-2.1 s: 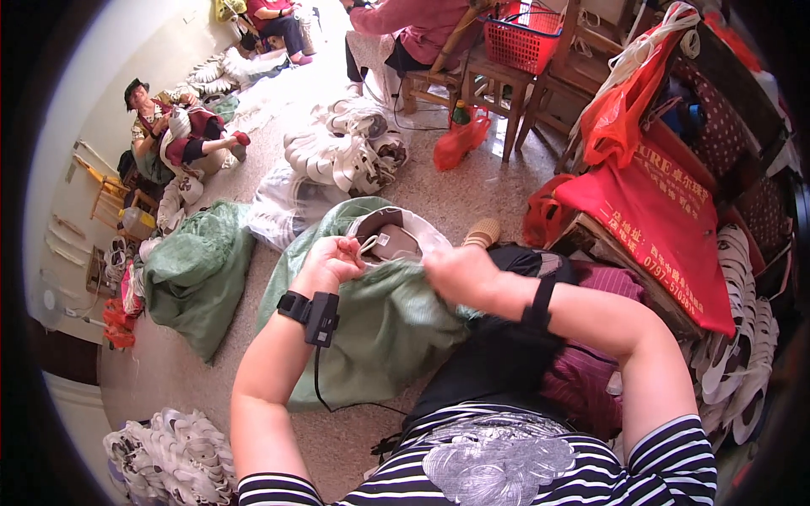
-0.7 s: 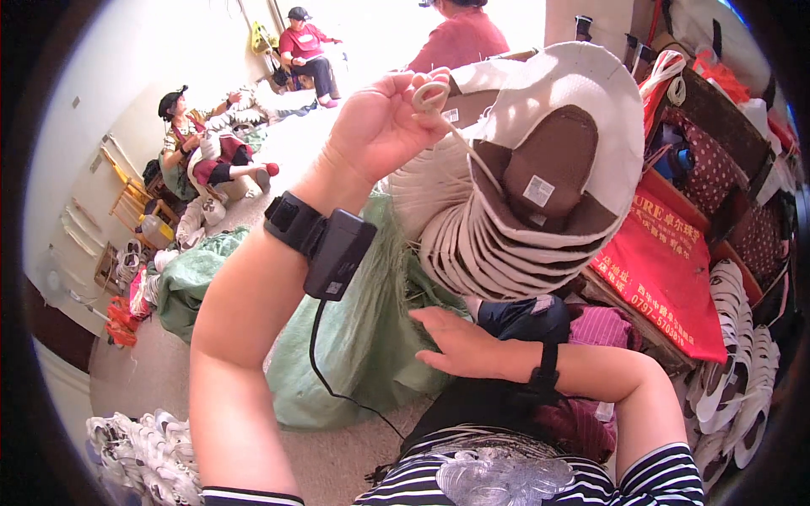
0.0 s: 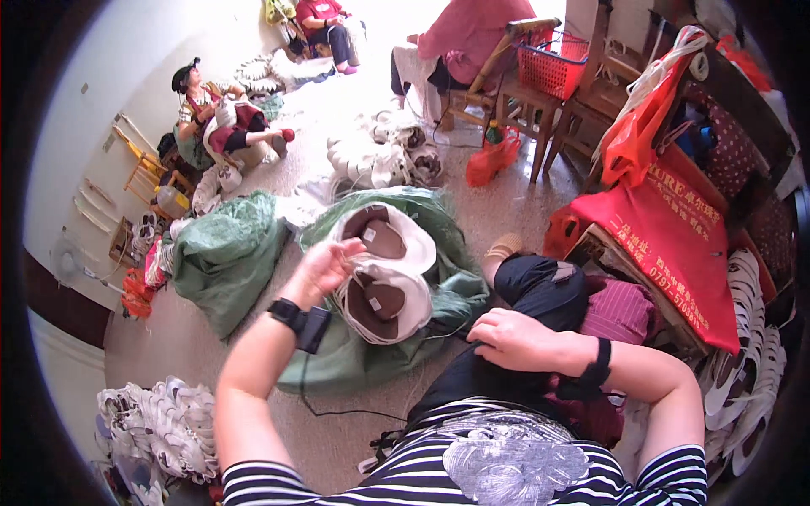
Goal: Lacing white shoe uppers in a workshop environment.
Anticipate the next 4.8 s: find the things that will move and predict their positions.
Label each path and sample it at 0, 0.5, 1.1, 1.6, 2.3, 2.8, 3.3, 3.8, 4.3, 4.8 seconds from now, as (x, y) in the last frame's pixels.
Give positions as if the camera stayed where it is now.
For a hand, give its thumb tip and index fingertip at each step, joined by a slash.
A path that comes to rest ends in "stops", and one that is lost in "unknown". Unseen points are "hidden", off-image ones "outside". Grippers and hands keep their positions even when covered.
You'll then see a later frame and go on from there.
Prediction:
stack of white shoe uppers: (383, 269) (416, 294) stops
white tie string: (359, 257) (410, 286) (419, 289) (399, 290) (428, 287) (425, 285) (423, 281) (411, 262) (425, 280) (418, 225)
left hand: (356, 242)/(367, 237) (403, 291)/(409, 288) (415, 296)/(416, 303) (369, 287)/(367, 290) (430, 296)/(426, 289) (419, 289)/(424, 293) (413, 279)/(417, 288) (375, 221)/(372, 215) (438, 287)/(435, 289) (411, 183)/(407, 169)
right hand: (485, 351)/(478, 338) (597, 297)/(592, 283) (633, 293)/(628, 284) stops

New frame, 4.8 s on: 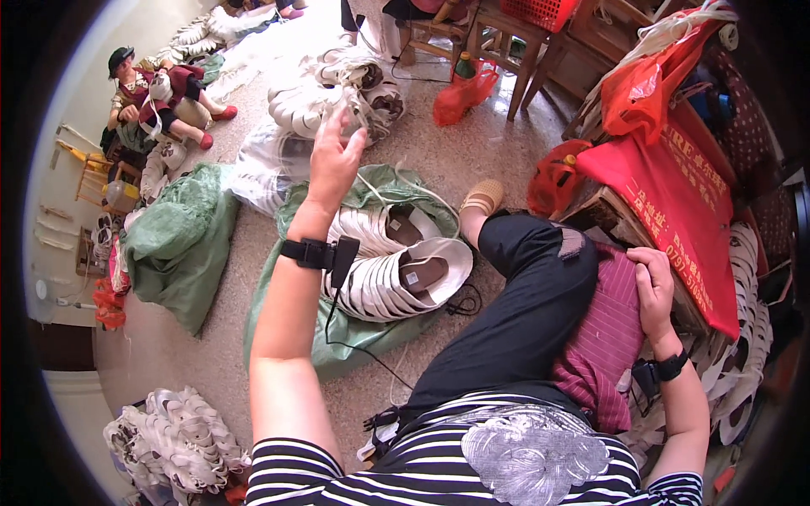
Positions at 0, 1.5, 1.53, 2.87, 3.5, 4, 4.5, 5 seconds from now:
white shoe upper with brown lining: hidden (682, 269) (686, 275) (636, 328) (650, 335) stops
left hand: (363, 139)/(356, 121) (711, 160)/(706, 179) (700, 146)/(699, 167) (631, 308)/(650, 265) (708, 465)/(689, 479) (725, 457)/(706, 466) unknown
right hand: (642, 265)/(634, 257) (682, 329)/(695, 280) (692, 329)/(698, 287) (627, 360)/(623, 346) (579, 400)/(573, 402) (554, 403)/(561, 394) (568, 403)/(564, 406) (554, 407)/(557, 406)

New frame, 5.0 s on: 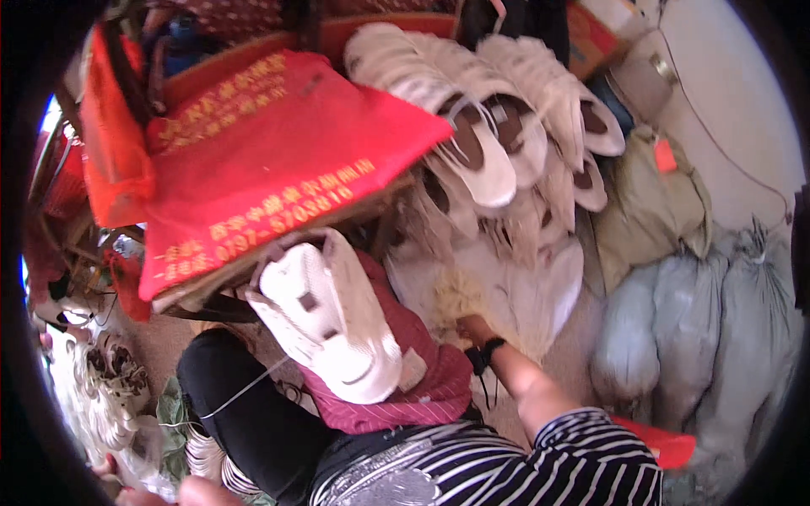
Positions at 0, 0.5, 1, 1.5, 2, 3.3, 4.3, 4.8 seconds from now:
cream flat shoelace: hidden hidden (464, 299) (366, 350) (329, 334) (337, 326) (327, 332) (315, 332)
left hand: outside outside outside (308, 376)/(325, 376) (333, 357)/(329, 335) (323, 347)/(323, 327) (329, 343)/(321, 327) (276, 342)/(275, 338)
right hand: (453, 331)/(455, 328) (449, 311)/(449, 311) (461, 294)/(458, 299) (389, 306)/(378, 319) (345, 339)/(314, 313) (354, 323)/(356, 313) (338, 328)/(343, 316) (346, 324)/(354, 313)

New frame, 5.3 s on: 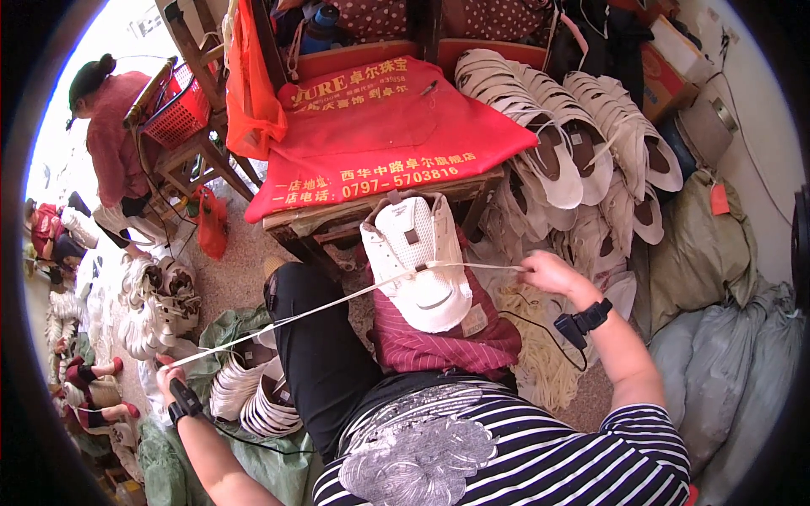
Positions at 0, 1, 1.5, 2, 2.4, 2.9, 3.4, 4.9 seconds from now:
cream flat shoelace: (411, 269) (419, 271) (418, 271) (417, 269) (418, 270) (419, 267) (418, 254) (391, 218)
left hand: (166, 351)/(164, 344) (399, 282)/(393, 297) (403, 278)/(412, 302) (396, 274)/(398, 252) (395, 291)/(401, 272) (400, 269)/(392, 271) (413, 254)/(410, 265) (312, 343)/(383, 343)
right hand: (521, 276)/(522, 273) (513, 249)/(504, 250) (448, 260)/(452, 276) (450, 267)/(444, 249) (455, 266)/(435, 248) (444, 266)/(434, 250) (423, 250)/(431, 251) (420, 116)/(414, 116)

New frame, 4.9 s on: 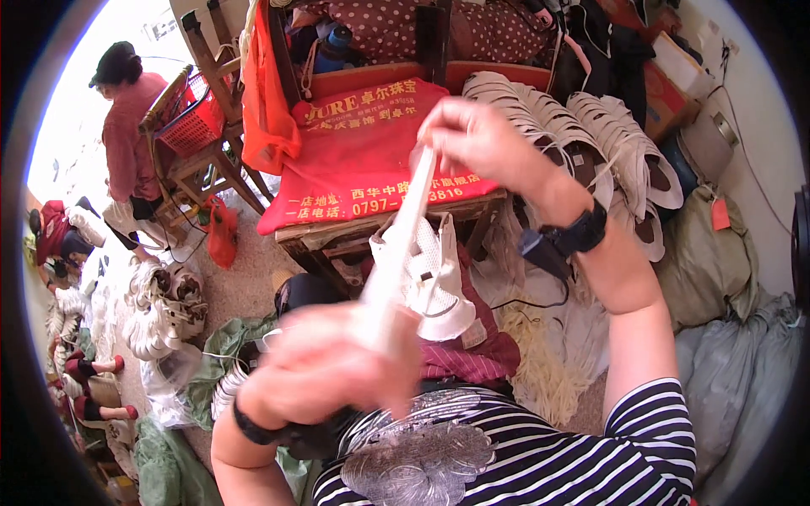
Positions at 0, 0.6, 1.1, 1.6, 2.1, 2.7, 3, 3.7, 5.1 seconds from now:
cream flat shoelace: (405, 234) (383, 254) (403, 301) (373, 234) (416, 274) (420, 269) (414, 272) stops
left hand: (339, 353)/(403, 353) (297, 216)/(321, 253) (333, 310)/(291, 241) (187, 170)/(244, 203) (184, 269)/(186, 271) (169, 283)/(175, 275) (336, 258)/(349, 256) (388, 288)/(390, 298) (404, 269)/(398, 279)
right hand: (427, 136)/(421, 136) (453, 303)/(460, 294) (450, 273)/(449, 271) (395, 246)/(382, 258) (529, 177)/(518, 172) (623, 213)/(619, 209) (483, 241)/(477, 240) (441, 274)/(443, 264) (441, 268)/(442, 259)

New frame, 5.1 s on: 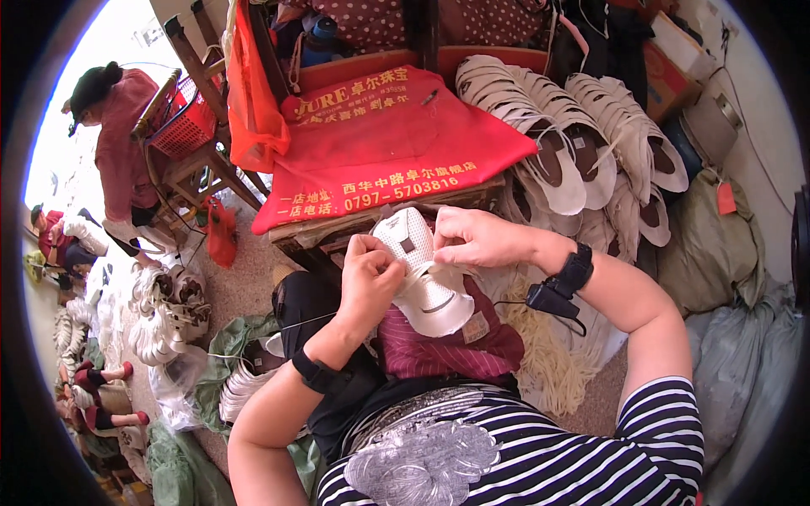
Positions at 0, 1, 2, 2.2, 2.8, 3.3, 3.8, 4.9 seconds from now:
white shoe upper with brown lining: (419, 268) (412, 255) (412, 255) (416, 272) (430, 324) (418, 281) (424, 290) (421, 272)
cream flat shoelace: (418, 271) (483, 233) (396, 252) (402, 251) (468, 200) (409, 235) (420, 236) (417, 265)
left hand: (403, 263)/(397, 273) (454, 279)/(453, 326) (324, 179)/(339, 253) (334, 173)/(349, 245) (393, 152)/(400, 249) (356, 153)/(372, 229) (329, 134)/(367, 194) (212, 266)/(221, 257)
right hand: (440, 262)/(442, 252) outside (448, 247)/(458, 238) (435, 282)/(433, 273) (416, 292)/(415, 279) (414, 298)/(416, 289) (397, 288)/(397, 283) (631, 171)/(622, 170)

